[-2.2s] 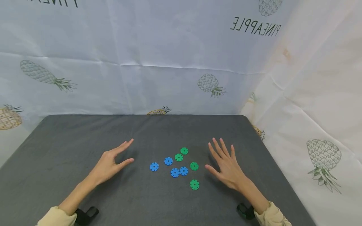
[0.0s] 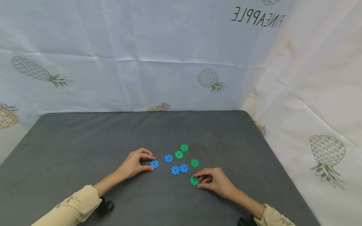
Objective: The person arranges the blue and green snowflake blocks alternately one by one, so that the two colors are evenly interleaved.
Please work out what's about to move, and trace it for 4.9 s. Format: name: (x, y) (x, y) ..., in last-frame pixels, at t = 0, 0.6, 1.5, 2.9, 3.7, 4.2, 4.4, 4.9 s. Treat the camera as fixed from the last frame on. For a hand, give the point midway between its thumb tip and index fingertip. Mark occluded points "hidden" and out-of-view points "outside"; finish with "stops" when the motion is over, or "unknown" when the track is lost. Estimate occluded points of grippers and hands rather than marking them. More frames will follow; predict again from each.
blue snowflake block: (154, 164) (154, 165) (151, 166) (138, 139) stops
left hand: (154, 166) (155, 167) (149, 170) (136, 140) (135, 138) stops

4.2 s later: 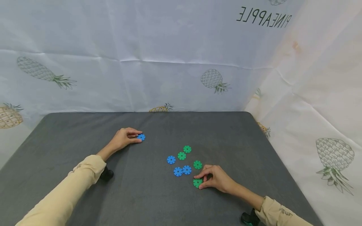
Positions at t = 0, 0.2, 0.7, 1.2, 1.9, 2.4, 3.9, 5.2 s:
green snowflake block: (198, 183) (198, 183) (198, 182) (198, 171) (194, 154) (187, 143) (158, 134) (151, 136)
right hand: (196, 186) (197, 186) (196, 185) (198, 174) (195, 157) (188, 145) (158, 134) (149, 136)

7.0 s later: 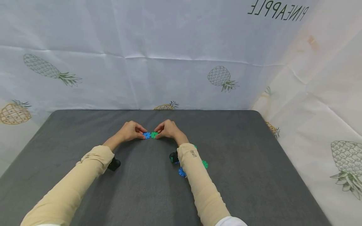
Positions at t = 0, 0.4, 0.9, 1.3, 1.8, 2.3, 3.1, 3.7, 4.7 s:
blue snowflake block: (192, 170) (192, 170) (192, 170) (192, 170) (192, 170) (192, 170) (195, 180) (196, 183) (197, 185)
left hand: (144, 136) (144, 135) (149, 134) (154, 135) stops
right hand: (153, 136) (154, 134) (169, 127) (181, 131) (196, 152) (197, 172) (195, 180) (195, 186) (196, 189)

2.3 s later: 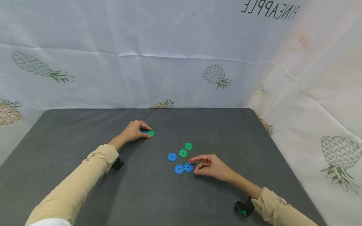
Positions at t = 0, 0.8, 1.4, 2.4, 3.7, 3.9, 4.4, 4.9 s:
blue snowflake block: (188, 168) (190, 178) (192, 180) (193, 182) (194, 157) (192, 150) (183, 141) (174, 136)
right hand: (193, 169) (191, 178) (191, 184) (192, 186) (195, 160) (193, 154) (184, 144) (174, 138)

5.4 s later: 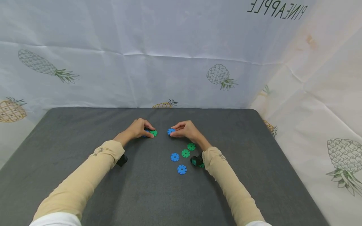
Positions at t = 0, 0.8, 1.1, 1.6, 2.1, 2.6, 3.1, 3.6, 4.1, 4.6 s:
blue snowflake block: (171, 132) (163, 132) stops
right hand: (171, 133) (161, 133) stops

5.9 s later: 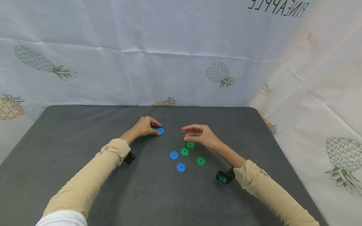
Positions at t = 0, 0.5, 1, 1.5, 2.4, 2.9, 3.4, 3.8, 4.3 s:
green snowflake block: (201, 161) (201, 161) (201, 161) (200, 163) (203, 159) (200, 149) (192, 141) (185, 135) (175, 132)
right hand: (183, 135) (201, 157) (202, 161) (201, 164) (202, 162) (200, 152) (192, 143) (185, 137) (174, 134)

